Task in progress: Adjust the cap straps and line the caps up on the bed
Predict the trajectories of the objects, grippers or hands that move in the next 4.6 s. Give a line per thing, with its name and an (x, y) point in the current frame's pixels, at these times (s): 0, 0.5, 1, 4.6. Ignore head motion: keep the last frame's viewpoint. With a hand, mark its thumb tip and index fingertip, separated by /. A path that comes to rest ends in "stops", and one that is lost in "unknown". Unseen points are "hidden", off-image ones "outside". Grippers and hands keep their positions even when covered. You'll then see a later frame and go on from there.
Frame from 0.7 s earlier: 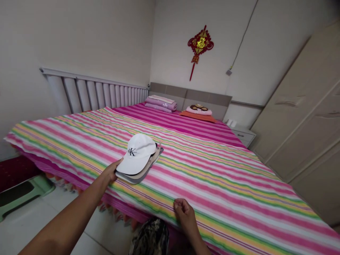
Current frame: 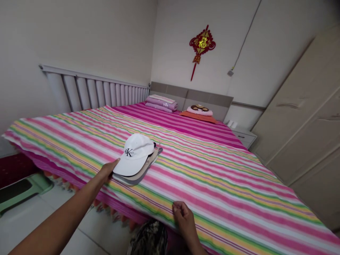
white CK baseball cap: (135, 153) (135, 151) (134, 154) (185, 227)
stack of navy, beige and gray caps: (140, 171) (144, 166) (138, 172) (138, 172)
left hand: (121, 161)/(120, 165) (139, 167)/(128, 153) (148, 200)/(147, 209) (158, 248)/(164, 231)
right hand: (174, 206)/(173, 206) (174, 207)/(172, 207) (191, 215)/(186, 231) (214, 227)/(203, 217)

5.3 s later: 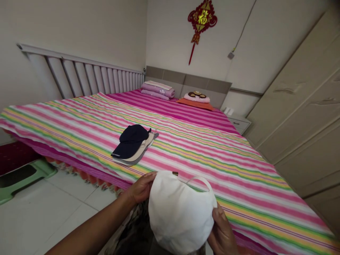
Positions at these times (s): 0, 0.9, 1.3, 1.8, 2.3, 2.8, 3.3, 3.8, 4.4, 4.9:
white CK baseball cap: (181, 211) (169, 229) (166, 238) (168, 241) (169, 240) (168, 239) (168, 240) (167, 247) stops
left hand: (160, 175)/(163, 175) (169, 188)/(168, 186) (172, 195)/(172, 191) (177, 190)/(178, 194) (179, 191)/(180, 194) (178, 192)/(178, 194) (180, 195)/(180, 196) (182, 196)/(179, 197) (183, 198)/(178, 198) (185, 198)/(179, 197)
right hand: (213, 207)/(204, 189) (210, 227)/(205, 235) (207, 216)/(202, 220) (196, 200)/(199, 216) (192, 201)/(199, 218) (190, 201)/(198, 218) (190, 201)/(196, 217) (190, 201)/(195, 217) (189, 201)/(192, 215) (188, 201)/(190, 213)

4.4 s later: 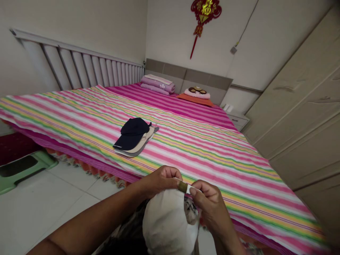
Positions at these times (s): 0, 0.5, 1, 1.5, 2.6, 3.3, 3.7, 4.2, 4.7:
white CK baseball cap: (169, 223) (171, 222) (171, 222) (172, 223) (173, 223) (171, 222) (171, 219) (171, 219) (171, 210)
left hand: (184, 183)/(179, 184) (185, 183)/(180, 183) (187, 183)/(180, 182) (184, 185)/(182, 182) (185, 190)/(187, 183) (183, 187)/(184, 180) (180, 186)/(180, 180) (179, 187)/(180, 179) (173, 175)/(173, 168)
right hand: (189, 185)/(192, 198) (188, 186)/(190, 196) (191, 187)/(191, 197) (191, 187)/(192, 196) (191, 185)/(192, 194) (188, 183)/(188, 191) (186, 185)/(187, 194) (185, 185)/(185, 194) (189, 184)/(180, 195)

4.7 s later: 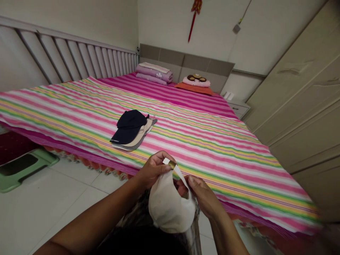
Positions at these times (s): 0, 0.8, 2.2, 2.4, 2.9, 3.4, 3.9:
white CK baseball cap: (170, 203) (173, 211) (175, 214) (175, 214) (176, 212) stops
left hand: (171, 168)/(171, 161) (179, 175)/(179, 168) (184, 182)/(183, 173) (182, 180)/(183, 173) (175, 153)/(184, 168) (189, 172)/(184, 179) (186, 182)/(189, 174)
right hand: (188, 176)/(180, 186) (192, 178)/(191, 187) (191, 178)/(193, 190) (191, 177)/(194, 190) (192, 177)/(195, 190) stops

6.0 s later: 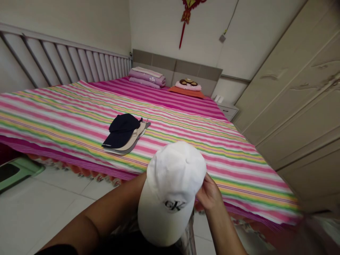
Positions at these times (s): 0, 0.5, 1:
white CK baseball cap: (173, 190) (173, 187) (183, 197)
right hand: (198, 165)/(192, 162) (198, 172)/(186, 170) (215, 181)/(197, 169)

